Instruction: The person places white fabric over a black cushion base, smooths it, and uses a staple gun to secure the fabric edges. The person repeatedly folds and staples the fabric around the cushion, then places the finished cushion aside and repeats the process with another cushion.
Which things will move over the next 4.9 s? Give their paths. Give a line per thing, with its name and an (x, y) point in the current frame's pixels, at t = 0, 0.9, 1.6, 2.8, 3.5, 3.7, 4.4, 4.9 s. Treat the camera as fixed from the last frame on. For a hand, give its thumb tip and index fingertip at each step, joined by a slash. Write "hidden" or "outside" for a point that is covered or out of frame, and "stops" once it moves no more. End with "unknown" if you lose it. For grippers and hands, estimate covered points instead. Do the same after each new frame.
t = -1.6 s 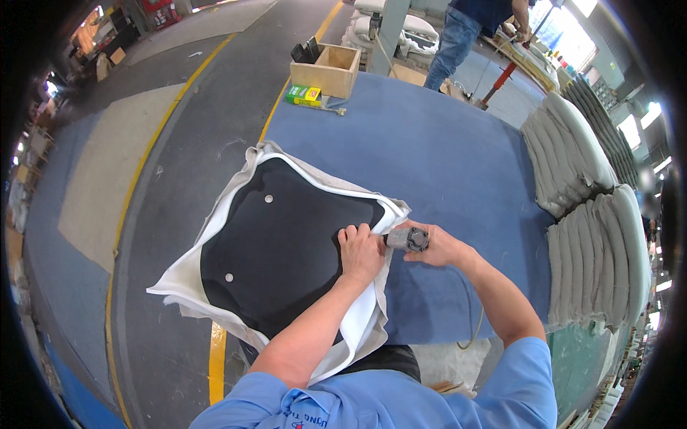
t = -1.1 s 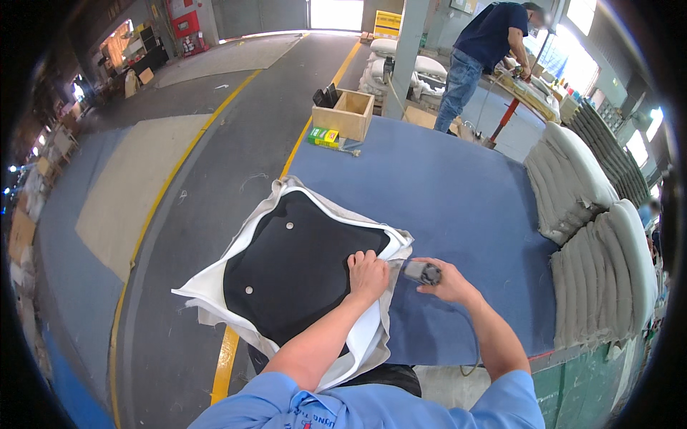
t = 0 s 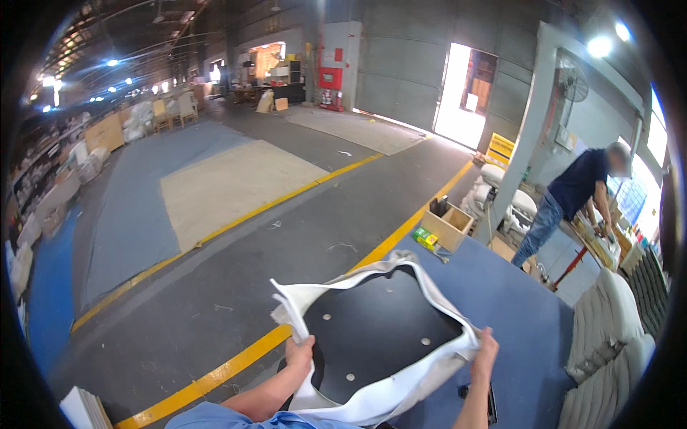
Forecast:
fabric-covered seat cushion with black base: (378, 337) (417, 314) (426, 316) (454, 327) (408, 354) (405, 361) (392, 368) (399, 364)
left hand: (314, 334)/(303, 331) (415, 350)/(405, 320) (363, 311)/(354, 251) (315, 296)/(321, 262) (346, 392)/(381, 339) (328, 321)/(357, 306) (391, 351)/(392, 345) (363, 353)/(356, 350)
right hand: (486, 327)/(473, 330) (467, 244)/(458, 239) (560, 286)/(548, 283) (553, 329)/(547, 303) (404, 275)/(409, 241) (397, 336)/(398, 280) (361, 424)/outside (385, 393)/(353, 381)

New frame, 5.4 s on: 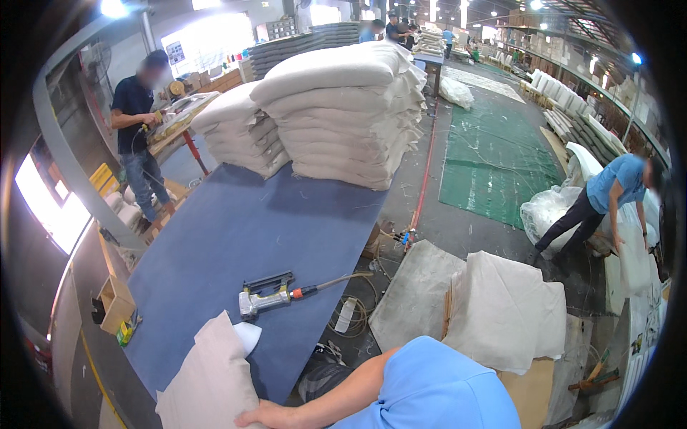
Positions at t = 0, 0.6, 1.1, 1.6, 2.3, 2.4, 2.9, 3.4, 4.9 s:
fabric-covered seat cushion with black base: (213, 381) (235, 365) (223, 379) (145, 285) (205, 56) (222, 62) (241, 95) (245, 82) (245, 82)
left hand: (223, 425)/(231, 427) (225, 418)/(235, 423) outside (123, 428)/(122, 420) (185, 360)/(180, 361) (210, 374)/(197, 377) (241, 392)/(218, 394) (245, 397)/(220, 398) (223, 393)/(212, 390)
right hand: (233, 424)/(232, 416) (273, 406)/(269, 392) (271, 388)/(275, 370) (250, 314)/(238, 278) (224, 55)/(232, 57) (232, 57)/(243, 64) (257, 85)/(270, 95) (238, 192)/(243, 182) (479, 349)/(475, 358)

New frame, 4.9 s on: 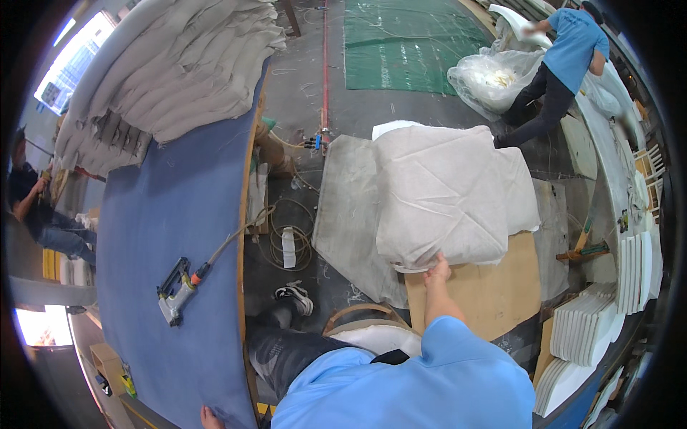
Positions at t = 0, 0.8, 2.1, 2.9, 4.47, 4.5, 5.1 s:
seat cushion with loose fabric and black base: (440, 195) (439, 194) (446, 128) (145, 361) outside outside outside
left hand: (204, 396)/(200, 395) (207, 404)/(204, 404) (203, 416)/(198, 412) outside outside outside unknown
right hand: (438, 249)/(438, 258) (460, 230)/(448, 238) (492, 132)/(485, 129) (112, 299)/(123, 302) (78, 335)/(79, 326) (78, 338)/(78, 329) (59, 347)/(55, 341)

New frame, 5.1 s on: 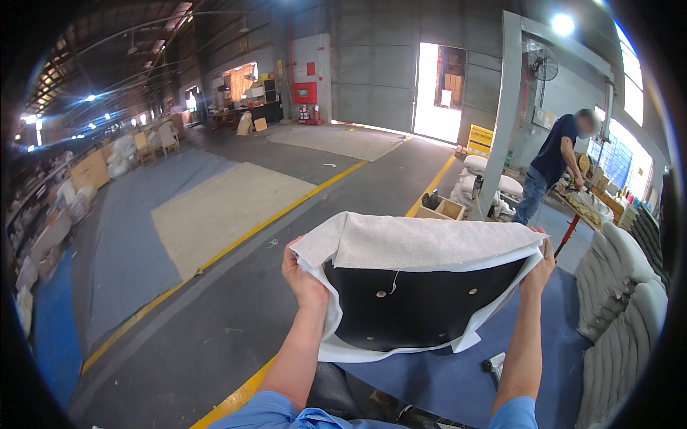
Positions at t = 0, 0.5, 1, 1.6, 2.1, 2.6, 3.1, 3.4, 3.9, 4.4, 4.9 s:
seat cushion with loose fabric and black base: (416, 287) (418, 284) (420, 285) (410, 286) (426, 287) (427, 283) (427, 279) (452, 236) (424, 318) (427, 325) (411, 337)
left hand: (309, 245)/(303, 238) (299, 237)/(301, 211) (310, 225)/(328, 212) (296, 233)/(289, 227) (330, 246)/(319, 233) (332, 249)/(319, 219) (289, 241)/(282, 228) (229, 150)/(211, 130) (290, 186)/(285, 159) (393, 245)/(395, 235) (359, 285)/(356, 283)
right hand: (540, 235)/(539, 226) (541, 232)/(537, 223) (542, 228)/(535, 218) (527, 224)/(523, 216) (543, 243)/(535, 239) (530, 252)/(528, 244) (535, 248)/(537, 230) (593, 198)/(589, 179) (565, 255)/(562, 245) (508, 288)/(507, 292) (489, 320)/(491, 318)

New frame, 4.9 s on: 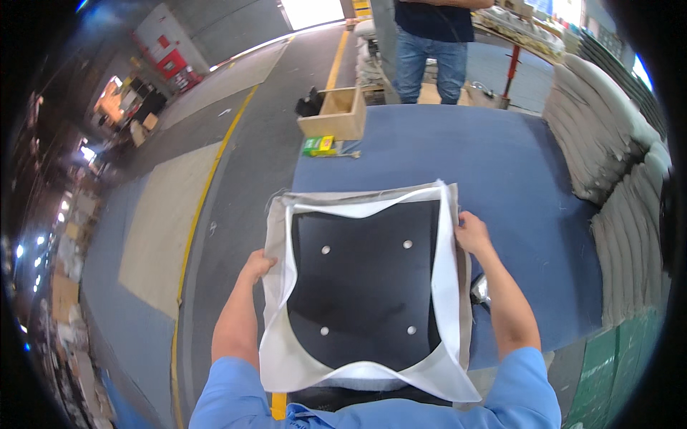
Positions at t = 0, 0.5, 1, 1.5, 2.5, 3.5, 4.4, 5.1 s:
pneumatic staple gun: (480, 291) (496, 287) (523, 294) stops
seat cushion with loose fabric and black base: (365, 290) (368, 282) (366, 287) (369, 289) (380, 317) (378, 312) (379, 309) (388, 312)
left hand: (279, 257)/(278, 254) (269, 337)/(274, 329) (254, 348)/(269, 339) (271, 344)/(286, 335) (285, 379)/(290, 368) (312, 258)/(301, 252) (299, 245)/(302, 247) (320, 244)/(321, 239)
right hand: (455, 225)/(457, 218) (492, 306)/(500, 298) (483, 322)/(489, 320) (454, 357)/(447, 358) (493, 378)/(487, 376) (357, 267)/(355, 257) (311, 228)/(314, 227) (332, 279)/(326, 263)

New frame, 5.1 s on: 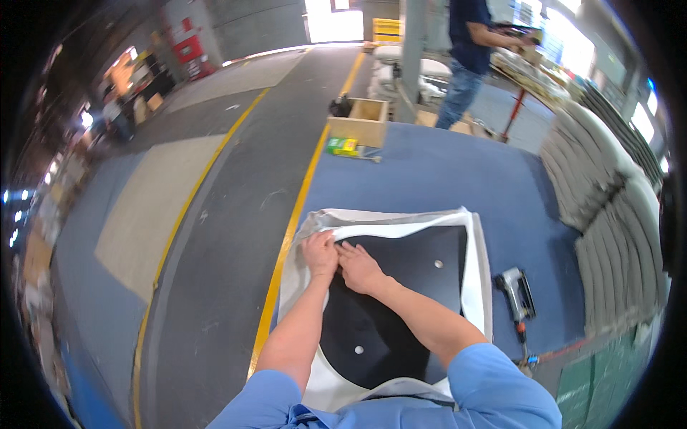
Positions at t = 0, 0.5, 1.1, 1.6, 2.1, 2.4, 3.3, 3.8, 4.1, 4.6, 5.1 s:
pneumatic staple gun: (515, 295) (511, 286) (464, 231) (335, 223) (350, 226) (492, 244) (518, 317) (518, 317) (518, 317) (518, 317) (510, 303)
left hand: (332, 235)/(333, 230) (339, 249)/(327, 234) (344, 251)/(332, 237) (337, 252)/(334, 241) (334, 248)/(332, 239) (335, 249)/(333, 238) (432, 224)/(426, 213) (442, 216)/(438, 214) (442, 213)/(440, 213) (448, 242)/(448, 230) (448, 248)/(448, 233)
right hand: (341, 269)/(336, 254) (501, 298)/(510, 294) (455, 238)/(457, 225) (330, 237)/(335, 221) (349, 241)/(347, 209) (490, 261)/(494, 228) (451, 234)/(465, 226) (463, 231)/(463, 230) (438, 239)/(442, 231) (497, 286)/(500, 283) (511, 311)/(519, 298)

